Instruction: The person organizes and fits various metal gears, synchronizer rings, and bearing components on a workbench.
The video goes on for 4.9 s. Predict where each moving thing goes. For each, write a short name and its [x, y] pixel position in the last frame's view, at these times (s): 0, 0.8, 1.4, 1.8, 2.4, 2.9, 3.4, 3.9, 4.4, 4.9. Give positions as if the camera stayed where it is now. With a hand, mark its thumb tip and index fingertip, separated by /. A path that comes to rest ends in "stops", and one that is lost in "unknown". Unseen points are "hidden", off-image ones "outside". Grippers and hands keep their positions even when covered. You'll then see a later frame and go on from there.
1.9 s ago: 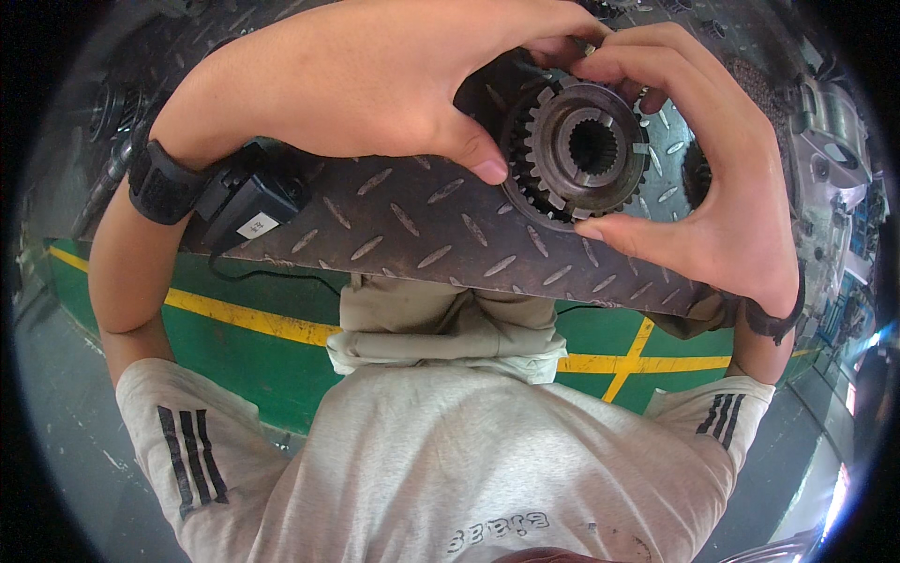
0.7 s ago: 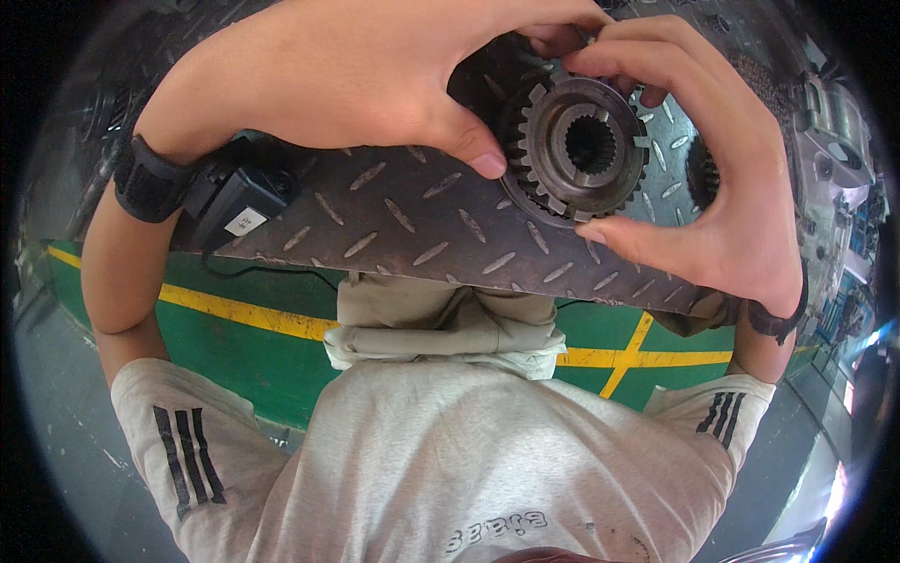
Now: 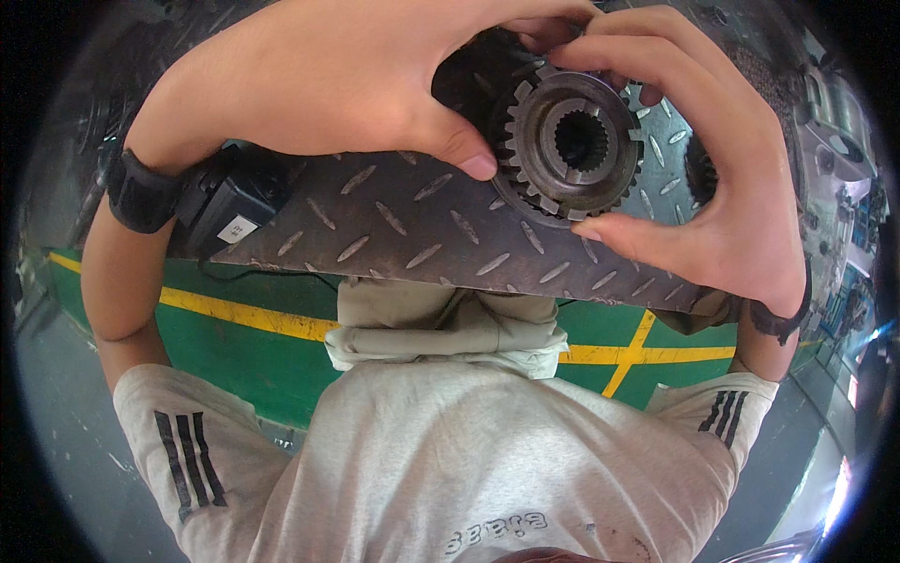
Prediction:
steel synchronizer hub and sleeve assembly: [570, 145] [570, 146] [566, 149] [567, 145] [590, 139] [596, 138] [584, 141] [587, 144] [595, 142] [574, 139]
left hand: [495, 199]/[617, 49] [511, 201]/[593, 51] [499, 203]/[601, 59] [491, 211]/[601, 61] [502, 188]/[616, 47] [506, 194]/[636, 47] [505, 208]/[632, 49] [506, 178]/[609, 45] [504, 189]/[626, 59] [500, 186]/[631, 52]
right hand: [603, 207]/[579, 71] [590, 208]/[575, 72] [584, 201]/[569, 68] [584, 204]/[563, 57] [608, 219]/[575, 58] [615, 221]/[582, 72] [614, 244]/[590, 61] [617, 210]/[589, 83] [612, 211]/[587, 86] [655, 164]/[623, 101]

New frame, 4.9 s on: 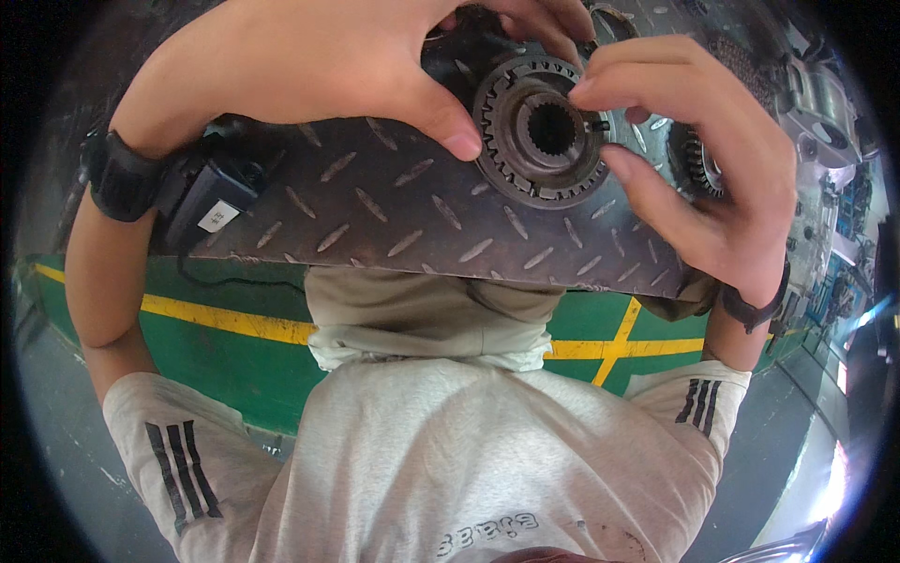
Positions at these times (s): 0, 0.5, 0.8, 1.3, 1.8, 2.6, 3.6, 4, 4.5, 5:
steel synchronizer hub and sleeve assembly: [543, 131] [546, 137] [531, 143] [518, 143] [669, 29] [682, 41] stops
small brass synchronizer ring: hidden hidden hidden [422, 12] [422, 12] [422, 12] [408, 43] [472, 85] [502, 72] [505, 88]
small dark toothed synchronizer ring: hidden [616, 33] [616, 33] [616, 33] [616, 33] [616, 33] [579, 106] [579, 124] [600, 100] [591, 111]
left hand: [468, 180]/[601, 42] [511, 166]/[599, 46] [433, 168]/[573, 33] [470, 149]/outside [499, 59]/outside [440, 78]/outside [363, 92]/[435, 8] [417, 127]/[508, 32] [446, 119]/[561, 25] [424, 116]/[564, 37]
right hand: [628, 154]/[593, 91] [596, 210]/[576, 137] [583, 227]/[576, 148] [561, 227]/[566, 163] [685, 98]/[718, 56] [688, 74]/[712, 23] [598, 152]/[606, 60] [600, 164]/[609, 81] [611, 154]/[618, 65] [610, 164]/[605, 66]

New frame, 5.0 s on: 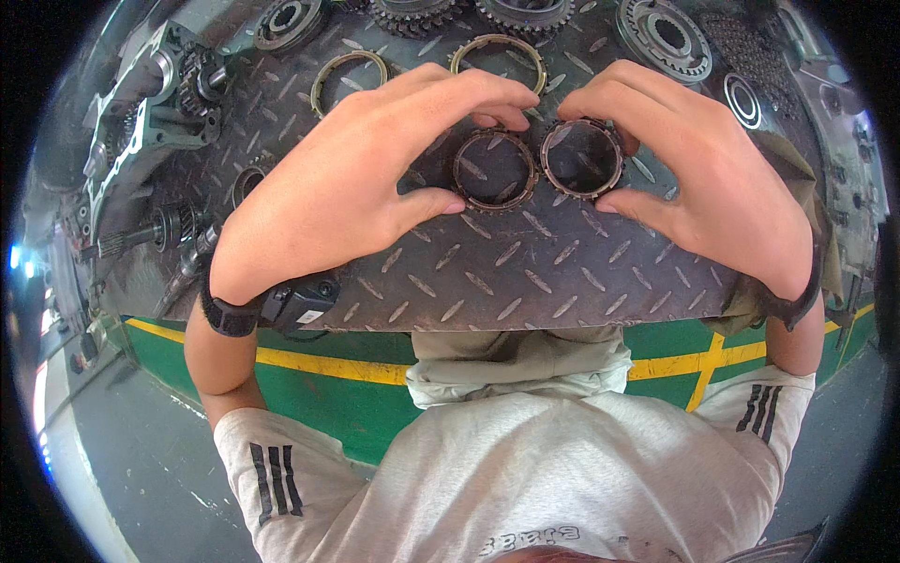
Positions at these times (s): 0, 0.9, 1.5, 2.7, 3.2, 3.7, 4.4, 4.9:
left hand: [446, 201]/[531, 101] [448, 210]/[515, 108] [441, 220]/[508, 118] [448, 206]/[517, 91] [455, 202]/[512, 114] [452, 198]/[506, 120] [455, 201]/[508, 117] [460, 194]/[509, 113]
right hand: [618, 197]/[574, 114] [616, 215]/[574, 120] [613, 215]/[581, 129] [617, 212]/[552, 121] [625, 202]/[565, 131] [625, 201]/[568, 124] [629, 195]/[577, 118] [629, 193]/[589, 113]

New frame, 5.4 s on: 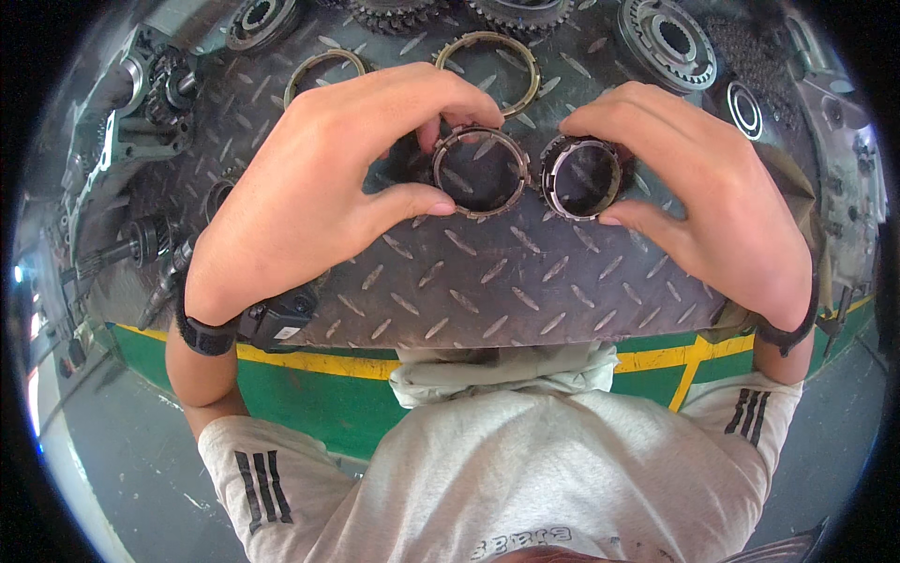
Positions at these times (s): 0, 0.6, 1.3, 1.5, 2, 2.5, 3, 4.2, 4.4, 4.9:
small brass synchronizer ring: [481, 172] [477, 175] [478, 190] stops
small dark toothed synchronizer ring: [584, 177] [574, 182] [579, 165] [587, 160] [618, 162] [609, 154] [601, 163] [599, 154] [599, 155] [591, 162]
large brass synchronizer ring: [326, 86] [326, 86] [326, 86] [326, 86] [331, 93] [335, 106] [381, 155] [389, 143] [383, 130] [375, 114]
left hand: [435, 208]/[487, 124] [429, 210]/[496, 129] [438, 218]/[480, 142] [429, 186]/[465, 110] [319, 156]/[365, 36] [298, 155]/[329, 60] [340, 195]/[341, 114] [385, 195]/[400, 91] [359, 172]/[410, 82] [346, 154]/[436, 74]
right hand: [623, 214]/[586, 130] [615, 225]/[576, 139] [605, 212]/[606, 124] [622, 203]/[607, 116] [657, 205]/[639, 123] [640, 194]/[639, 116] [633, 206]/[630, 126] [634, 191]/[622, 115] [647, 185]/[611, 115] [670, 184]/[621, 123]

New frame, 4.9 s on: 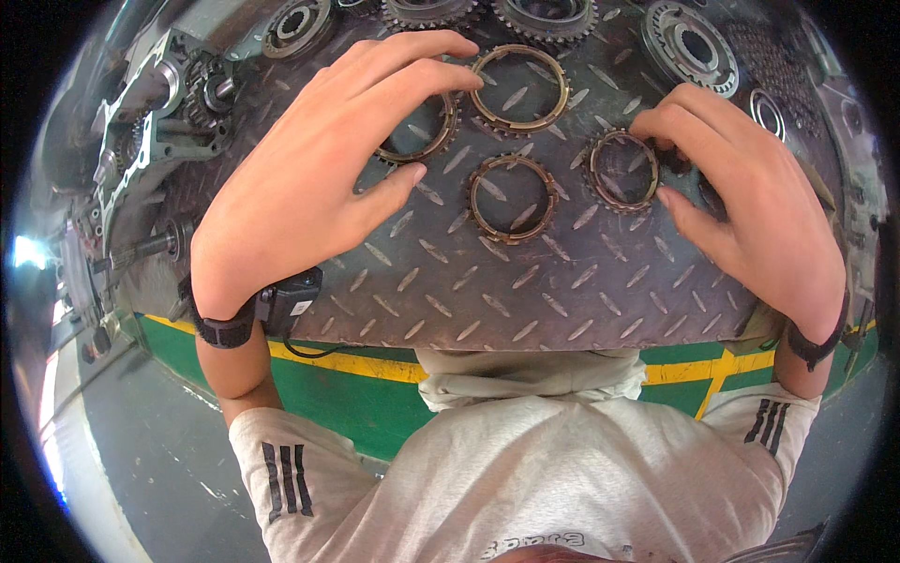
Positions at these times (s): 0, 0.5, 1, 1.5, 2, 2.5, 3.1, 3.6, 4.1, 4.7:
small dark toothed synchronizer ring: [623, 170] [634, 186] [640, 184] [655, 181] [636, 174] [643, 205] [673, 214] [664, 223] [663, 200] [650, 200]
left hand: [387, 159]/[473, 83] [424, 216]/[503, 163] [423, 225]/[495, 188] [429, 187]/[486, 149] [427, 145]/[469, 113] [433, 150]/[464, 115] [427, 153]/[467, 106] [441, 174]/[490, 87] [431, 172]/[466, 130] [434, 176]/[475, 146]
right hand: [699, 193]/[651, 132] [691, 210]/[639, 134] [691, 216]/[659, 139] [706, 210]/[676, 141] [673, 206]/[636, 134] [678, 221]/[640, 161] [706, 242]/[667, 171] [680, 271]/[674, 192] [679, 243]/[674, 168] [667, 241]/[669, 158]

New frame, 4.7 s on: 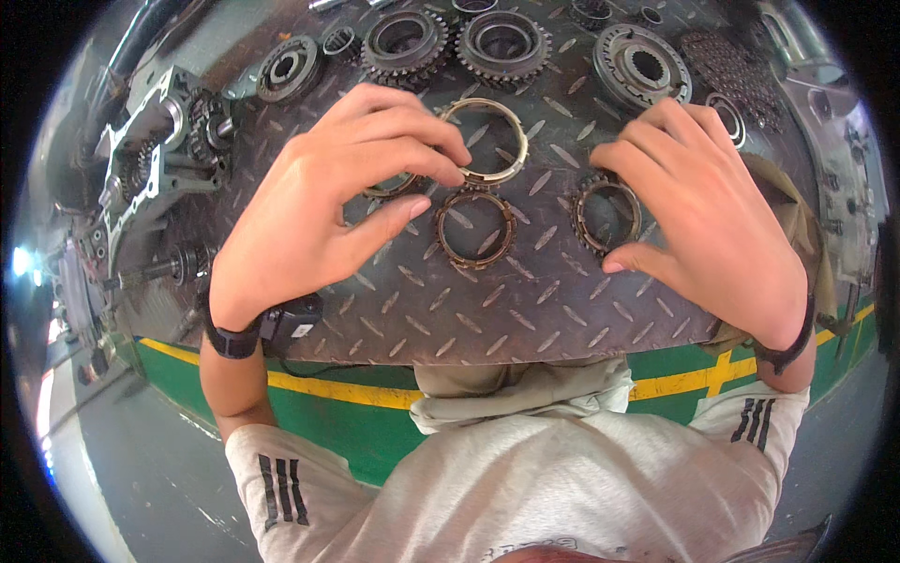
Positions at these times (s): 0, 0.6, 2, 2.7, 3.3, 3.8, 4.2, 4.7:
small dark toothed synchronizer ring: [607, 215] [609, 174] [560, 202] [569, 206] [619, 175] [610, 177] [586, 184] [598, 168]
large brass synchronizer ring: [482, 141] [528, 183] [565, 199] [574, 204] [633, 175] [618, 177] [590, 184] [602, 168]
left hand: [407, 209]/[440, 181] [414, 237]/[469, 189] unknown
right hand: [629, 253]/[620, 174] [606, 213]/[642, 177] [591, 243]/[547, 169] [606, 236]/[544, 162] [652, 216]/[599, 108] [641, 115]/[579, 165] [600, 185]/[572, 174] [627, 140]/[607, 123]

